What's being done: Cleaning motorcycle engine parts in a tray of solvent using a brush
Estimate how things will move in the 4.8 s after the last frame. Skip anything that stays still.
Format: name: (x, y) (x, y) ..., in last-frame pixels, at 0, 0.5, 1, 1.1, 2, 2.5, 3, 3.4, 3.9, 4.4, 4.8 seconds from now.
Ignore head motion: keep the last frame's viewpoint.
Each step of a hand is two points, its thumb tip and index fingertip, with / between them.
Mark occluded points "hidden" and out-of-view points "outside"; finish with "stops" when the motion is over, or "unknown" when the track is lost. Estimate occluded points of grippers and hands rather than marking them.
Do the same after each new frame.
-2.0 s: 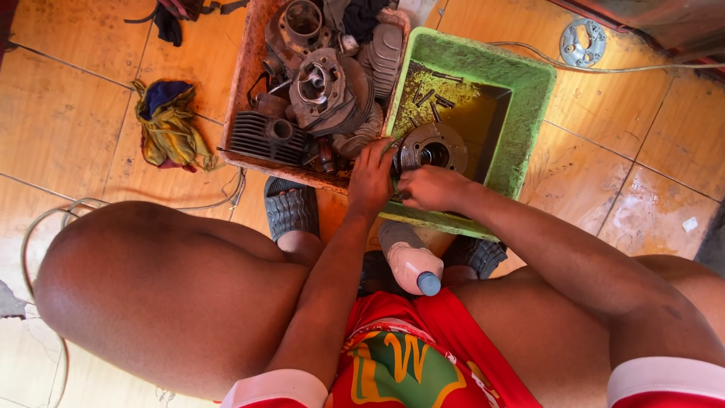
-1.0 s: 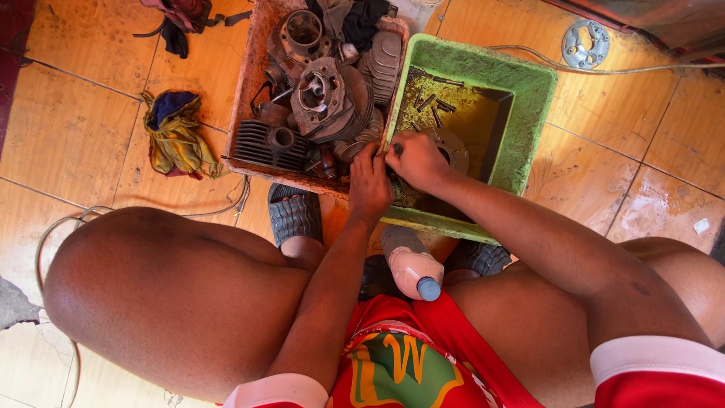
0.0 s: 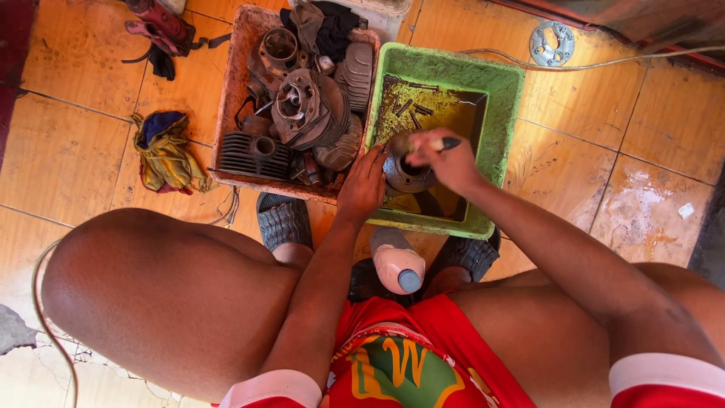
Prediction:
small wooden-handled paintbrush: (433, 146) (436, 145) (427, 151) (426, 159) (415, 172) (420, 151) (436, 166) (445, 148) (392, 126) (360, 120) (359, 139)
left hand: (383, 173)/(386, 153) (383, 173)/(387, 151) (383, 174)/(386, 151) (383, 174)/(387, 151) (381, 180)/(387, 150) (389, 174)/(387, 151) (395, 177)/(391, 150) (394, 179)/(395, 154) (398, 186)/(395, 161) (404, 191)/(403, 174) (403, 186)/(400, 167)
right hand: (419, 143)/(416, 140) (422, 140)/(415, 134) (411, 153)/(408, 151) (408, 157)/(405, 155) (396, 174)/(394, 179) (405, 158)/(398, 158) (424, 175)/(421, 176) (432, 141)/(435, 148) (388, 141)/(393, 133) (356, 145)/(357, 138) (383, 154)/(382, 143)

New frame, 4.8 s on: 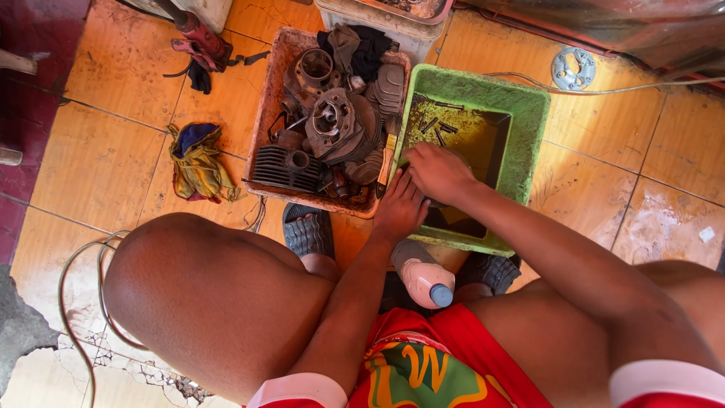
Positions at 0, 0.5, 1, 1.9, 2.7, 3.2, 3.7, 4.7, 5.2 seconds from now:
plastic bottle with blue cap: (423, 274) (421, 276) (415, 263) (506, 305) (486, 305) (483, 306) (487, 304) (492, 280) (492, 276)
left hand: (429, 200)/(426, 182) (431, 199)/(431, 173) (428, 197)/(428, 169) (429, 196)/(431, 169) (425, 182)/(418, 153) (437, 187)/(423, 154) (450, 190)/(424, 152) (456, 190)/(459, 158) (450, 171)/(449, 149)
right hand: (411, 169)/(411, 158) (426, 296)/(415, 248) (429, 286)/(415, 251) (507, 267)/(485, 275) (475, 262)/(460, 273) (476, 261)/(466, 275) (480, 261)/(468, 275) (489, 239)/(473, 253) (484, 234)/(471, 248)

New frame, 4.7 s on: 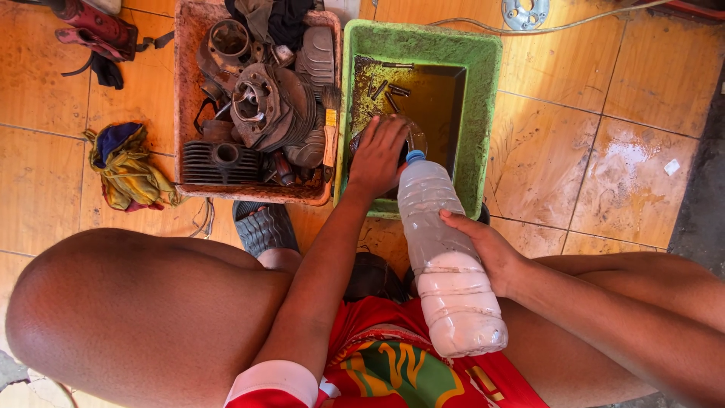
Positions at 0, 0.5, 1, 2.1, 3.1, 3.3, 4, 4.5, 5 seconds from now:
plastic bottle with blue cap: (447, 258) (447, 255) (444, 251) (428, 252) (431, 261) (431, 271) (430, 262) (443, 282) (445, 301)
left hand: (411, 160)/(409, 125) (402, 141)/(397, 117) (410, 125)/(393, 116) (393, 176)/(389, 144) (385, 177)/(371, 150) (395, 152)/(366, 124) (390, 160)/(365, 131) (380, 147)/(362, 118) (394, 192)/(361, 135)
right hand: (441, 214)/(428, 230) (436, 210)/(425, 226) (435, 207)/(423, 222) (412, 212)/(406, 227) (416, 218)/(410, 232) (412, 224)/(405, 240) (411, 217)/(405, 235) (419, 233)/(415, 251) (423, 252)/(421, 271)

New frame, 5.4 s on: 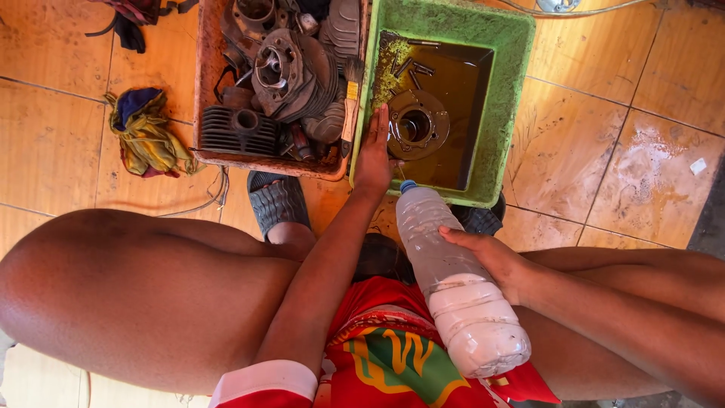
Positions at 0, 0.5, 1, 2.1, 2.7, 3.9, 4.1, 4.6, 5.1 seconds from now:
small wooden-handled paintbrush: (350, 104) (350, 104) (350, 104) (350, 104) (350, 104) (350, 104) (350, 104) (349, 102) (361, 118)
plastic bottle with blue cap: (459, 280) (464, 264) (467, 267) (452, 265) (437, 193) (404, 221) (401, 227) stops
left hand: (400, 162)/(384, 107) (422, 170)/(420, 125) (446, 147)/(447, 105) (419, 137)/(406, 94) (397, 143)/(392, 129) (396, 171)/(401, 165) (390, 172)/(400, 156) (397, 163)/(389, 143) (400, 161)/(399, 135)
right hand: (438, 232)/(435, 253) (454, 216)/(445, 234) (456, 220)/(450, 240) (438, 224)/(433, 233) (421, 198)/(441, 175) (408, 250)/(403, 220) (411, 251)/(405, 220) (351, 122)/(348, 112) (360, 115)/(365, 104)

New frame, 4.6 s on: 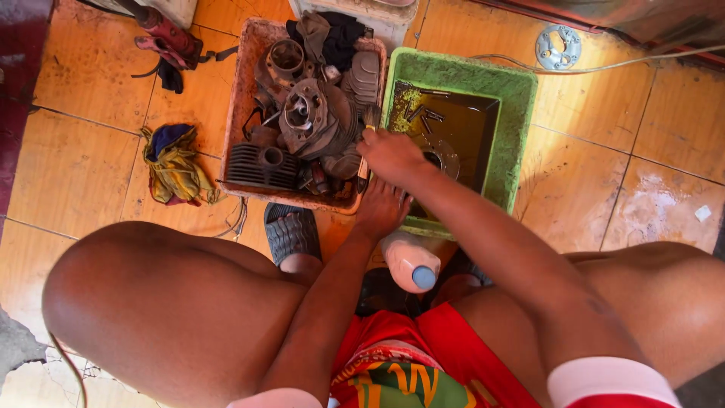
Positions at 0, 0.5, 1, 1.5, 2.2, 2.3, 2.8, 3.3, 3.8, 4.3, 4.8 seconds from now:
small wooden-handled paintbrush: (368, 141) (379, 155) (436, 170) (429, 180) (428, 182) (423, 177) (442, 154) (434, 172) (446, 143) (434, 147) (427, 160)
left hand: (411, 197)/(403, 179) (414, 196)/(413, 172) (416, 194)/(406, 154) (414, 191)/(401, 151) (417, 194)/(403, 152) (413, 192)/(402, 152) (415, 192)/(401, 149) (414, 193)/(402, 151) (413, 193)/(402, 151) (414, 193)/(403, 151) (419, 197)/(409, 154)
right hand: (369, 159)/(367, 149) (378, 153)/(383, 143) (428, 176)/(423, 169) (422, 184)/(426, 185) (417, 187)/(419, 188) (418, 182)/(417, 182) (434, 156)/(432, 159) (425, 179)/(425, 179) (437, 139)/(437, 145) (429, 147)/(429, 153) (424, 170)/(427, 176)

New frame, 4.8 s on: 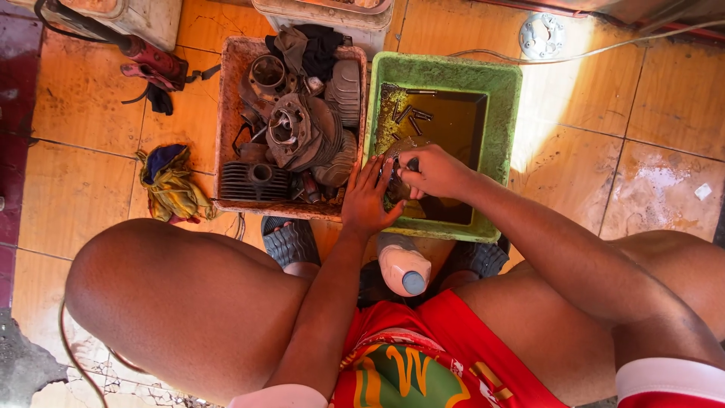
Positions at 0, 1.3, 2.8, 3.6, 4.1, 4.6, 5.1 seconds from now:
small wooden-handled paintbrush: (407, 167) (448, 162) (443, 123) (420, 139) (420, 156) (417, 161) (415, 166)
right hand: (406, 176)/(409, 182) (441, 153)/(447, 160) (434, 124)/(436, 135) (409, 131)/(414, 139) (411, 154)/(414, 155) (406, 160)/(411, 164) (406, 168)/(410, 173)

